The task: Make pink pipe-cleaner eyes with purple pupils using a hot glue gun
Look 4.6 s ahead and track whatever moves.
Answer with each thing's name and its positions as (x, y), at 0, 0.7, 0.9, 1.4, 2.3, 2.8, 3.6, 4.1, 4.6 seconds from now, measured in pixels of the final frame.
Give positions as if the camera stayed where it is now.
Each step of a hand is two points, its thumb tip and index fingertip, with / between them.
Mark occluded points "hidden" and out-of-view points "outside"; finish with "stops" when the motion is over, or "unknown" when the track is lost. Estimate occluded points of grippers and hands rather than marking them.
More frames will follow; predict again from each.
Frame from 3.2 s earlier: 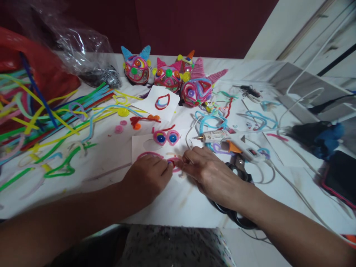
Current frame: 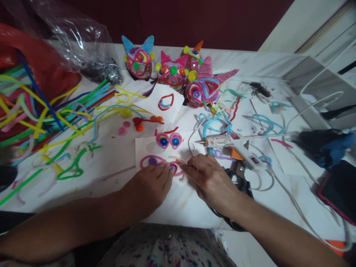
left hand: (167, 180)/(173, 171) (173, 172)/(175, 171) (172, 172)/(175, 172) (172, 172)/(172, 171) (173, 170)/(174, 166) (173, 168)/(172, 167) (172, 169)/(171, 170) stops
right hand: (187, 172)/(181, 170) (184, 172)/(181, 174) (185, 172)/(182, 175) (178, 172)/(175, 168) (177, 173)/(173, 168) (179, 172)/(174, 169) (182, 170)/(177, 172) (185, 173)/(177, 178) (183, 173)/(179, 178)

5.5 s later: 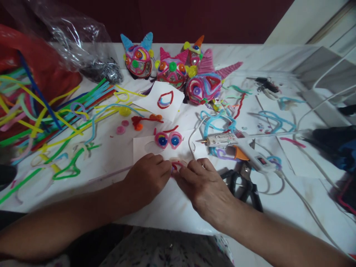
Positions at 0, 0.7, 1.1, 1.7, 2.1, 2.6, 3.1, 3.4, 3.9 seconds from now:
left hand: (171, 170)/(169, 174) (169, 170)/(165, 173) (170, 172)/(164, 175) (169, 169)/(162, 176) (168, 168)/(161, 173) (167, 167)/(160, 172) (168, 167)/(161, 170) (168, 166)/(161, 169) (165, 163)/(160, 171)
right hand: (179, 180)/(175, 182) (173, 177)/(176, 179) (173, 177)/(175, 178) (173, 179)/(175, 180) (183, 174)/(180, 176) (190, 172)/(185, 173) (227, 185)/(223, 187) (258, 197)/(256, 198) (283, 200)/(270, 198)

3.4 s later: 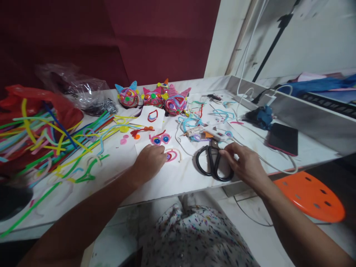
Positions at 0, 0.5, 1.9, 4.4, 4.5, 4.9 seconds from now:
white hot glue gun with orange trigger: (206, 131) (206, 131) (206, 131) hidden (271, 131) (238, 132)
right hand: (221, 150)/(224, 155) (235, 148)/(232, 153) (216, 135)/(213, 133) unknown

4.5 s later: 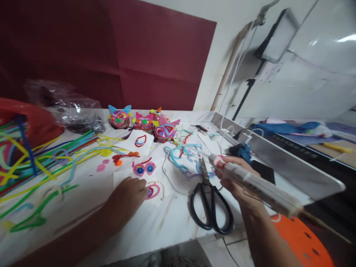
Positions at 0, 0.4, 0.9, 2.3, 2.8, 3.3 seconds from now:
white hot glue gun with orange trigger: (253, 184) (222, 177) (210, 160) (199, 166) stops
large black-handled scissors: (208, 194) (208, 194) (208, 194) (208, 192) (232, 214) (242, 183)
right hand: (218, 178)/(221, 162) (210, 172)/(215, 159) (208, 168)/(218, 154) (217, 209)/(213, 195) (248, 233)/(249, 217) (248, 193)/(253, 188)

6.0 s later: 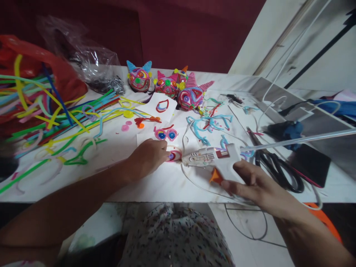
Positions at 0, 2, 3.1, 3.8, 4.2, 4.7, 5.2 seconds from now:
white hot glue gun with orange trigger: (222, 161) (225, 162) (226, 154) (225, 154) (225, 147) (227, 143) (222, 143)
left hand: (166, 155)/(162, 160) (166, 151)/(166, 153) (167, 158)/(164, 158) stops
right hand: (217, 180)/(241, 185) (221, 181)/(237, 187) (222, 177)/(244, 177) (221, 174)/(228, 171) (225, 164)/(241, 169) (227, 152)/(232, 158) (190, 158)/(179, 159)

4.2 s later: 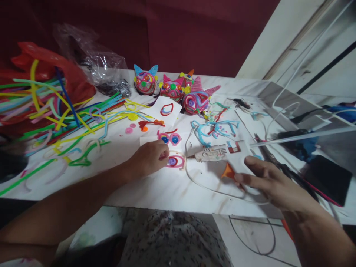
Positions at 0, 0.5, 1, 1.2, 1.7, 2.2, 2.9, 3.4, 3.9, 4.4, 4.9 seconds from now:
left hand: (164, 157)/(164, 160) (164, 158)/(165, 160) (164, 158)/(165, 160) (165, 158)/(164, 162) (164, 158)/(166, 161) (164, 159)/(165, 161) (164, 158)/(164, 162) (167, 162)/(161, 168) (168, 163)/(160, 168) (166, 161)/(161, 168) (165, 159)/(161, 166)
right hand: (230, 175)/(247, 180) (233, 161)/(238, 167) (193, 165)/(181, 166) (183, 164)/(170, 162) (183, 164)/(169, 160) (182, 163)/(169, 160) (182, 165)/(170, 161) (182, 165)/(169, 161) (215, 161)/(199, 157) (249, 163)/(236, 160) (234, 156)/(234, 157)

